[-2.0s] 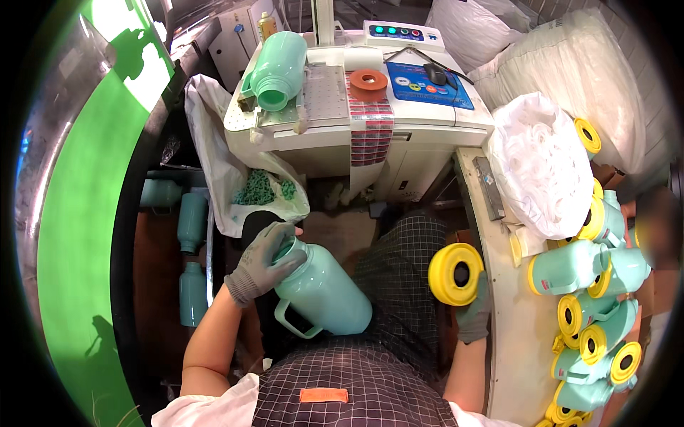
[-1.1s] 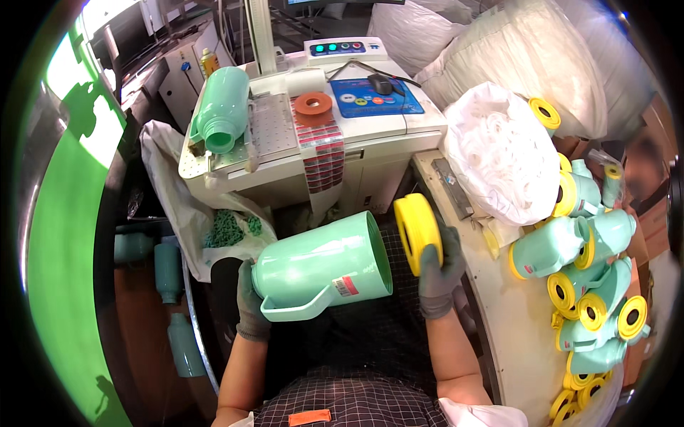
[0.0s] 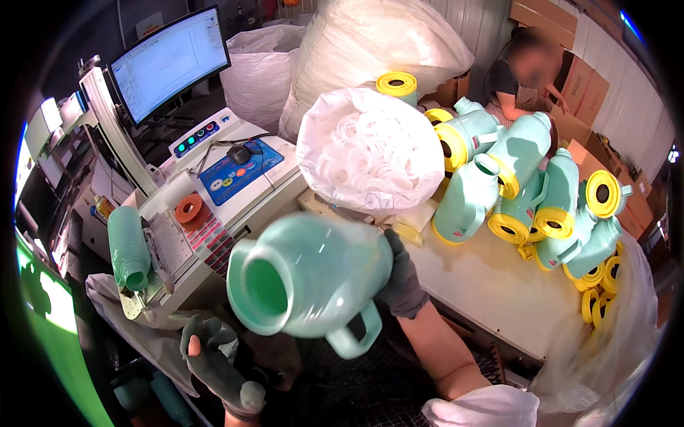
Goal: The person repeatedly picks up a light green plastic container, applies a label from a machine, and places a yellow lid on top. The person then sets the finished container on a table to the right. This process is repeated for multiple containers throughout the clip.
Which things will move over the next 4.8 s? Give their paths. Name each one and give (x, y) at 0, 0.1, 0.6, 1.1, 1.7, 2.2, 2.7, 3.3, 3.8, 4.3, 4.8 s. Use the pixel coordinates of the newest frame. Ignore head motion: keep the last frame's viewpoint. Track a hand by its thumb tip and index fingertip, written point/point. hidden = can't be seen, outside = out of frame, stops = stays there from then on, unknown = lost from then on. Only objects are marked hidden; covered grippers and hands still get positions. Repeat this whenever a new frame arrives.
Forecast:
light green plastic container: (315, 275) (386, 142) (437, 95) stops
yellow lid: (370, 240) (381, 232) (410, 90) stops
light green plastic container: (171, 399) (171, 399) (171, 399) (171, 399) (188, 386) (207, 371) (283, 388) (297, 418) (279, 409) (297, 392) (284, 386)
left hand: (255, 392)/(194, 332) (256, 363)/(208, 324) (250, 360)/(225, 342) (207, 413)/(197, 422) (171, 419)/(158, 424) (178, 399)/(164, 394) (276, 383)/(258, 337) (316, 404)/(295, 352) (292, 426)/(264, 387) (300, 391)/(286, 349) (285, 373)/(258, 334)
right hand: (391, 228)/(358, 225) (417, 184)/(389, 172) (360, 138)/(351, 135) (300, 317)/(292, 310) (288, 325)/(283, 317) (247, 378)/(228, 338) (315, 343)/(307, 327) (329, 386)/(326, 377) (225, 340)/(206, 312) (374, 199)/(372, 191) (325, 211)/(330, 202)

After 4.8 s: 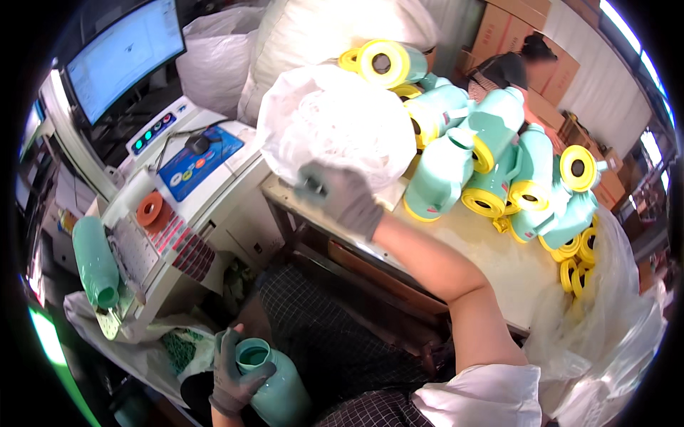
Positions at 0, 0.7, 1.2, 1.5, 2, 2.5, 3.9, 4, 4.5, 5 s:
light green plastic container: (273, 384) (276, 392) (279, 400) (265, 406) (263, 406) (309, 394) (296, 289) (297, 290) (269, 258) (153, 232)
left hand: (273, 373)/(239, 334) (274, 381)/(257, 377) (256, 376)/(245, 363) (233, 383)/(224, 368) (237, 380)/(231, 369) (308, 380)/(284, 349) (254, 294)/(253, 294) (257, 294)/(256, 296) (131, 299)/(110, 280) (124, 291)/(112, 270)
right hand: (299, 196)/(304, 185) (271, 395)/(264, 368) (268, 398)/(257, 377) (246, 395)/(238, 379) (249, 408)/(244, 386) (349, 373)/(340, 336) (347, 338)/(345, 315) (349, 339)/(346, 319) (330, 310)/(345, 246) (212, 281)/(206, 215)

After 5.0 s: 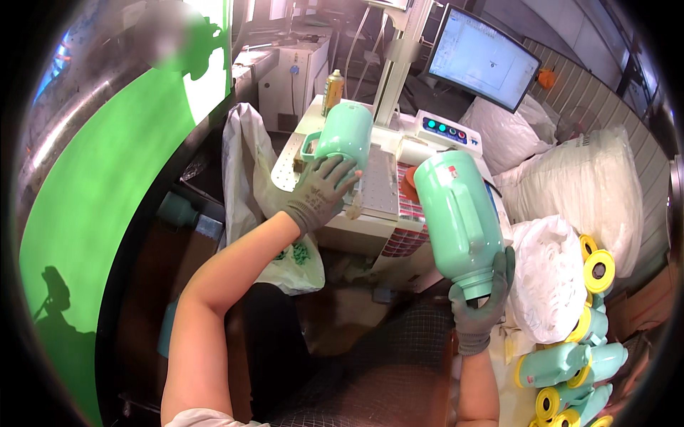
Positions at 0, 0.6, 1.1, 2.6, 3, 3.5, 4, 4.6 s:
light green plastic container: (344, 137) (332, 357) (333, 362) (353, 318) (354, 315) (357, 330) (346, 355) (401, 330)
light green plastic container: (460, 221) (372, 155) (348, 138) stops
yellow lid: hidden hidden hidden hidden hidden outside outside (507, 351)
left hand: (340, 191)/(359, 172) (342, 361)/(341, 317) (339, 348)/(348, 315) (368, 293)/(367, 282) (366, 295)/(366, 285) (370, 301)/(372, 291) (337, 312)/(349, 305) (342, 292)/(363, 297)
right hand: (452, 289)/(497, 258) (375, 209)/(371, 171) (325, 187)/(319, 150) outside outside outside outside (500, 366)/(515, 349)

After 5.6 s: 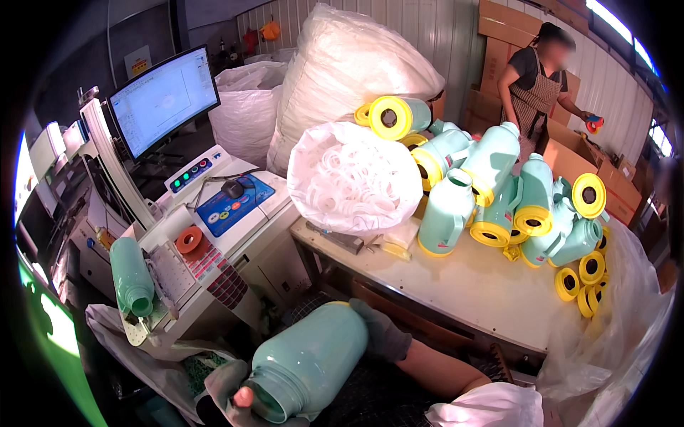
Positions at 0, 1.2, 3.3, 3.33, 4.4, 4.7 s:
light green plastic container: (308, 361) hidden (435, 120) stops
light green plastic container: outside outside (292, 419) (296, 412) (294, 399) (298, 400)
yellow lid: (340, 304) hidden (439, 149) stops
left hand: (283, 412)/(241, 386) outside (338, 405)/(297, 366) (329, 407)/(288, 368) (284, 388)/(263, 362) (293, 390)/(265, 364)
right hand: (355, 297)/(331, 306) (297, 370)/(280, 367) (342, 394)/(337, 392) (340, 392)/(335, 391) (368, 193)/(369, 187) (350, 178)/(354, 176)

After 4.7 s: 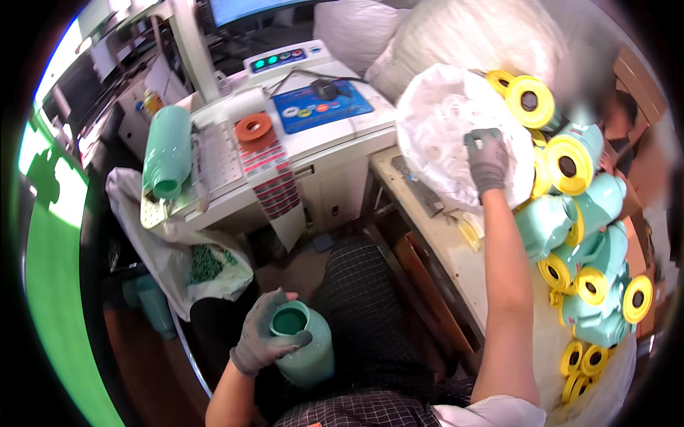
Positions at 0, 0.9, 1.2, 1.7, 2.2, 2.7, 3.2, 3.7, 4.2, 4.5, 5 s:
light green plastic container: (168, 149) (168, 149) (168, 149) (168, 149) (168, 149) (168, 149) (168, 149) (168, 149) (168, 149) (168, 149) (147, 291)
light green plastic container: (302, 344) (286, 355) (286, 354) (291, 352) (327, 355) (383, 252) (383, 256) (374, 265) (371, 266) (371, 236) (204, 141)
left hand: (308, 338)/(291, 296) (307, 340)/(287, 329) (285, 324)/(286, 302) (289, 324)/(290, 313) (334, 339)/(324, 301) (284, 165)/(278, 159) (286, 170)/(282, 167) (326, 245)/(325, 238) (329, 253)/(310, 254) (197, 206)/(171, 186) (196, 329)/(129, 318)
right hand: (470, 139)/(474, 139) (307, 354)/(299, 324) (294, 349)/(297, 324) (297, 351)/(305, 335) (377, 352)/(392, 303) (407, 318)/(441, 272) (395, 321)/(434, 283) (383, 330)/(417, 298) (387, 327)/(411, 302) (392, 308)/(433, 259) (250, 194)/(231, 150)

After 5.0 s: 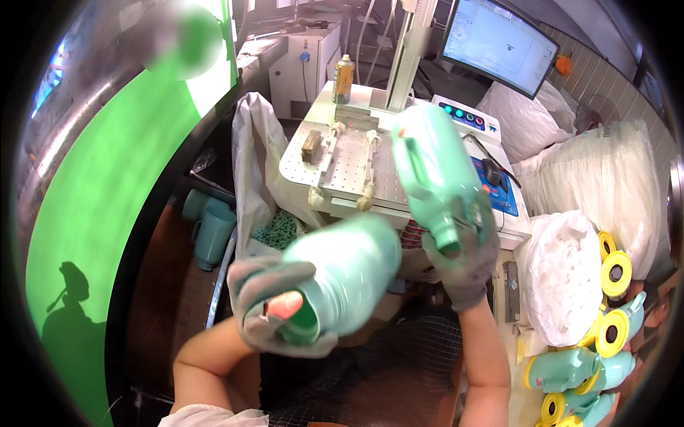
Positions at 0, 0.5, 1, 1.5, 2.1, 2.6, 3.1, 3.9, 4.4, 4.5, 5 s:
light green plastic container: (337, 275) (339, 362) (360, 366) (362, 365) (372, 374) (379, 345) (411, 362) (454, 399) hidden hidden hidden
light green plastic container: (436, 171) (353, 127) (365, 134) stops
yellow lid: outside outside outside outside outside (458, 383) (486, 379) (524, 398) (605, 409) (610, 404) hidden
left hand: (332, 324)/(304, 293) (338, 339)/(332, 305) (352, 346)/(355, 308) (371, 314)/(384, 291) (388, 335)/(401, 310) (319, 306)/(338, 312) (338, 323)/(358, 330) outside/(443, 400) (411, 382)/(444, 362) (413, 378)/(439, 360) (411, 375)/(425, 359)
right hand: (433, 236)/(457, 198) (344, 170)/(331, 151) (366, 235)/(374, 197) (506, 422)/(523, 420) outside (437, 387)/(456, 376) (453, 399)/(474, 371) (516, 400)/(510, 384) unknown

